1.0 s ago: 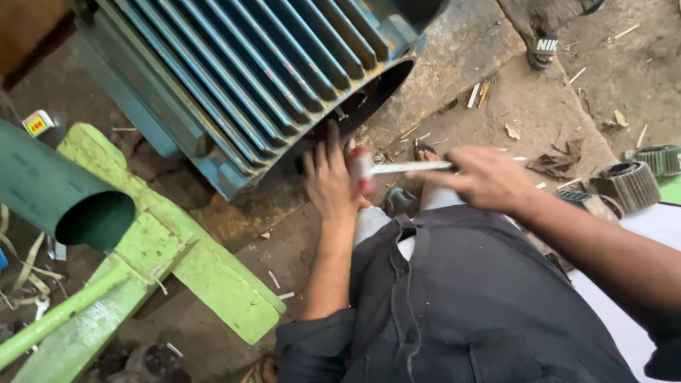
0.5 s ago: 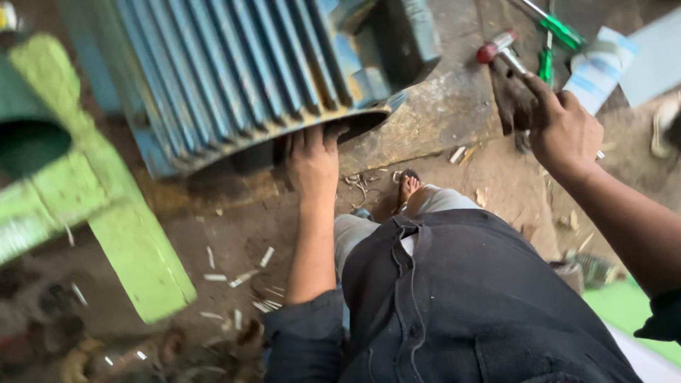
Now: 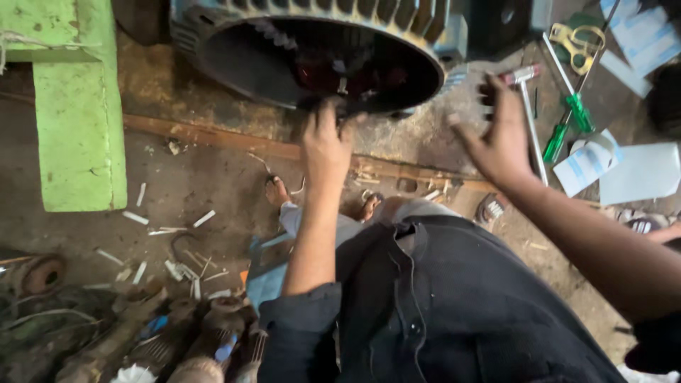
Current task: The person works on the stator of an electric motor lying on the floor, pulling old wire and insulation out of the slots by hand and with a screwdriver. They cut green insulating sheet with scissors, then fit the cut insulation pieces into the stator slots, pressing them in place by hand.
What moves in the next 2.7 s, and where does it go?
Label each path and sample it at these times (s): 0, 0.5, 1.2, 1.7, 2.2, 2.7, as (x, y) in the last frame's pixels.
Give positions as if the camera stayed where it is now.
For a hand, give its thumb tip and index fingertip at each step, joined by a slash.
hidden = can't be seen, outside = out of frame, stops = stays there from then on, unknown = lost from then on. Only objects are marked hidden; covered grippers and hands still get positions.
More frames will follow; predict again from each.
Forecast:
left hand: (361, 114)/(334, 95) (380, 91)/(342, 79) (333, 93)/(321, 81) (450, 240)/(469, 243) outside/(678, 309) (548, 194)/(541, 174)
right hand: (454, 124)/(489, 77) (393, 91)/(423, 70) (382, 109)/(405, 89) (476, 109)/(474, 92) (668, 199)/(575, 166) (680, 199)/(582, 152)

